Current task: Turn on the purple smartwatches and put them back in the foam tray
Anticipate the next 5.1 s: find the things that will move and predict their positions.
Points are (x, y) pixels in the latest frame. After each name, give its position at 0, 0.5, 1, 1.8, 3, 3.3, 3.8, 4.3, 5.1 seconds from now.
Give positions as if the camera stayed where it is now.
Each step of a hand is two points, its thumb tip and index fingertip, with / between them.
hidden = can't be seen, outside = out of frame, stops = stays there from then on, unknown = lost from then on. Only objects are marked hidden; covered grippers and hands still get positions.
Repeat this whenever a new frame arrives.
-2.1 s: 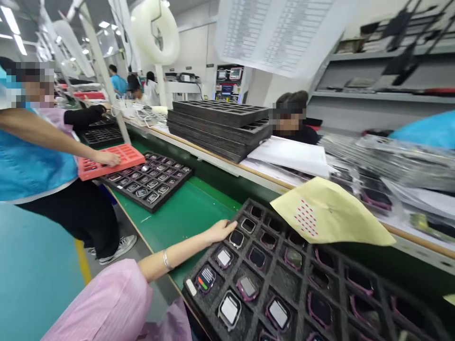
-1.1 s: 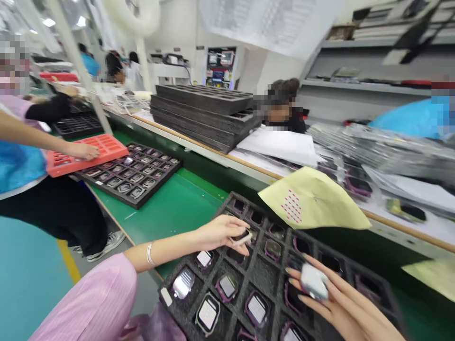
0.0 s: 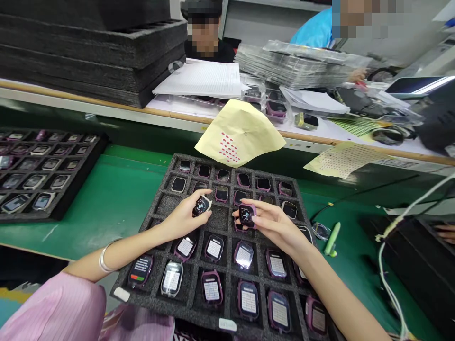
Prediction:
silver smartwatch: (202, 205) (199, 204) (199, 202) (198, 202) (210, 214) (211, 215) (210, 215) (209, 215) (204, 215)
purple smartwatch: (247, 215) (246, 216) (250, 217) (245, 218) (241, 218) (243, 219) (244, 225) (278, 222) (269, 229)
left hand: (209, 211)/(212, 193) (204, 209)/(209, 195) (206, 208)/(211, 193) (204, 210)/(209, 195) (211, 223)/(220, 206) (213, 222)/(221, 207) (217, 216)/(219, 209) (216, 225)/(217, 207) (213, 225)/(214, 207)
right hand: (251, 217)/(240, 200) (249, 217)/(239, 201) (253, 218)/(244, 201) (246, 220)/(238, 204) (243, 219)/(235, 200) (242, 217)/(235, 202) (249, 220)/(235, 209) (274, 230)/(271, 212) (264, 216)/(260, 221)

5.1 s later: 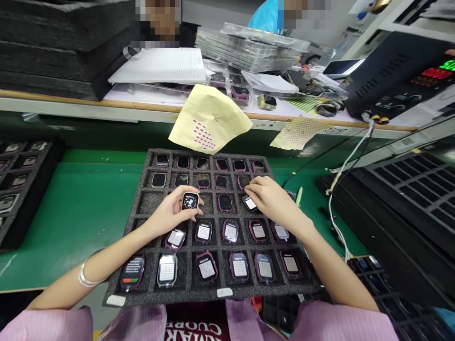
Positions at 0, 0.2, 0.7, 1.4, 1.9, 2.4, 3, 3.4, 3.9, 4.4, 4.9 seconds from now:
silver smartwatch: (190, 202) (188, 199) (184, 197) (184, 197) (184, 201) (182, 200) (183, 199) (181, 199) (178, 196) (188, 197) (190, 199)
purple smartwatch: (225, 202) (224, 202) (217, 191) (212, 198) (211, 201) (211, 200) (211, 202) (212, 201) (211, 202) (212, 199) (215, 199)
left hand: (200, 209)/(199, 193) (197, 207)/(196, 190) (193, 206)/(192, 188) (193, 206)/(192, 191) (191, 206)/(190, 197) (188, 206)/(188, 198) (190, 204)/(188, 196) (188, 204)/(187, 196) (189, 200)/(186, 191) (188, 201)/(195, 187) (190, 204)/(197, 189)
right hand: (244, 192)/(241, 197) (226, 199)/(225, 200) (218, 183)/(217, 186) (216, 197)/(208, 187) (217, 200)/(207, 189) (215, 198)/(206, 188) (215, 201)/(204, 192) (216, 198)/(205, 189) (216, 198)/(205, 190) (217, 199)/(207, 186) (216, 200)/(208, 185)

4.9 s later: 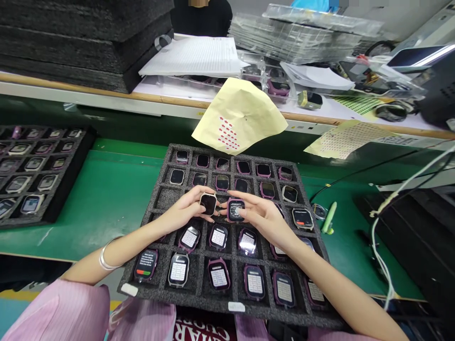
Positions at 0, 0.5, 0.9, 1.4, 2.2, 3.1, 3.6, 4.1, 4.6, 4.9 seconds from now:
silver smartwatch: (208, 204) (202, 197) (193, 189) (183, 188) (186, 195) stops
purple smartwatch: hidden hidden hidden hidden (210, 189) (213, 199) (211, 199) (210, 200) (211, 200) (212, 204)
left hand: (206, 209)/(215, 193) (206, 206)/(209, 189) (201, 195)/(200, 182) (195, 192)/(187, 178) (192, 201)/(191, 190) (193, 204)/(193, 194) (192, 205)/(192, 194) (194, 203)/(193, 192) stops
right hand: (236, 209)/(227, 190) (237, 216)/(232, 194) (230, 209)/(222, 202) (188, 201)/(194, 198) (214, 188)/(207, 174) (215, 202)/(207, 187) (212, 202)/(207, 188) (211, 205)/(206, 190) (211, 206)/(208, 191) (212, 209)/(207, 193)

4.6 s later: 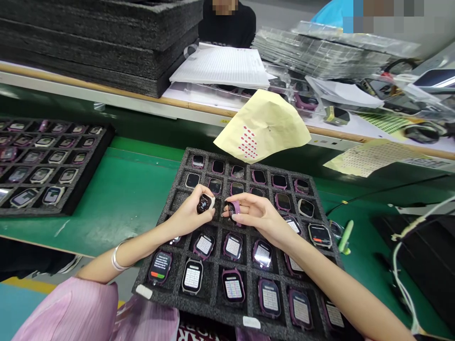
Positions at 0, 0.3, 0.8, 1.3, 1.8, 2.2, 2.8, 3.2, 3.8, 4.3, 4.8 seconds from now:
silver smartwatch: (205, 203) (205, 205) (210, 199) (211, 201) (211, 202) (211, 201) (210, 200) (211, 199) (214, 196) (212, 196) (216, 200)
purple smartwatch: (232, 210) (234, 214) (236, 204) (241, 204) (241, 206) (241, 205) (242, 202) (241, 204) (240, 199) (234, 206) (235, 214)
left hand: (211, 210)/(211, 199) (214, 212)/(212, 200) (211, 202)/(216, 189) (211, 210)/(216, 191) (218, 201)/(216, 194) (218, 202)/(216, 194) (221, 213)/(216, 190) (222, 212)/(218, 186) (229, 207)/(224, 187) (228, 204)/(222, 186) (233, 216)/(226, 190)
right hand: (233, 217)/(229, 200) (235, 220)/(228, 203) (240, 203)/(231, 188) (241, 204)/(234, 186) (243, 202)/(234, 187) (244, 201)/(235, 185) (244, 202)/(234, 184) (246, 203)/(234, 187) (248, 196)/(236, 185) (244, 202)/(232, 193) (238, 214)/(231, 200)

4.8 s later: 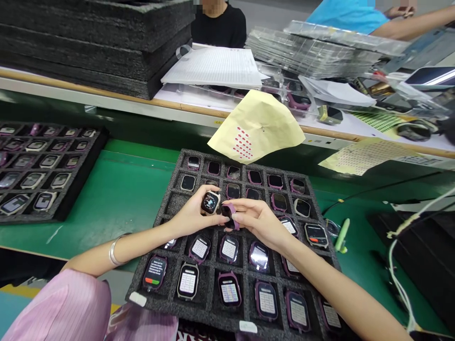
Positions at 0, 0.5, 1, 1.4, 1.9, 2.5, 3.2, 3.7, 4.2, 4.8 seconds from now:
purple smartwatch: (230, 216) (231, 212) (231, 213) (231, 213) (231, 212) (233, 212) (240, 205) (239, 207) (230, 216) (231, 218)
left hand: (227, 218)/(220, 192) (218, 207)/(219, 192) (214, 209)/(220, 195) (217, 209)/(221, 193) (215, 210)/(221, 195) (218, 209)/(220, 191) (213, 202)/(219, 183) (216, 204)/(221, 184) (215, 203)/(218, 183) (221, 211)/(220, 188)
right hand: (232, 216)/(226, 202) (236, 213)/(228, 199) (234, 215)/(228, 200) (235, 217)/(228, 201) (234, 213)/(228, 200) (236, 212)/(229, 199) (243, 203)/(234, 187) (237, 207)/(231, 191) (234, 222)/(228, 206) (295, 204)/(300, 204)

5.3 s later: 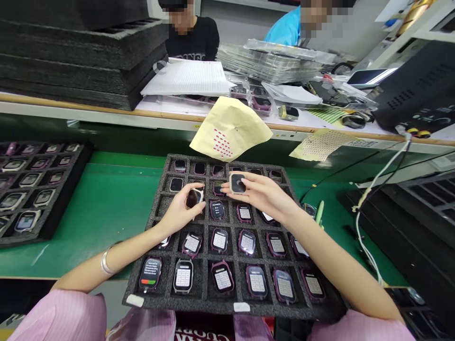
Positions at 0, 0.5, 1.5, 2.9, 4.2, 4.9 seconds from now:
silver smartwatch: (194, 197) (192, 198) (196, 200) (194, 198) (203, 199) (203, 200)
silver smartwatch: (237, 183) (227, 197) (225, 198) (226, 198) (229, 200) (230, 201)
right hand: (241, 180)/(231, 174) (231, 198)/(221, 185) (229, 199)/(219, 188) (228, 199)/(220, 189) (228, 200)/(220, 186) (235, 189)/(222, 185)

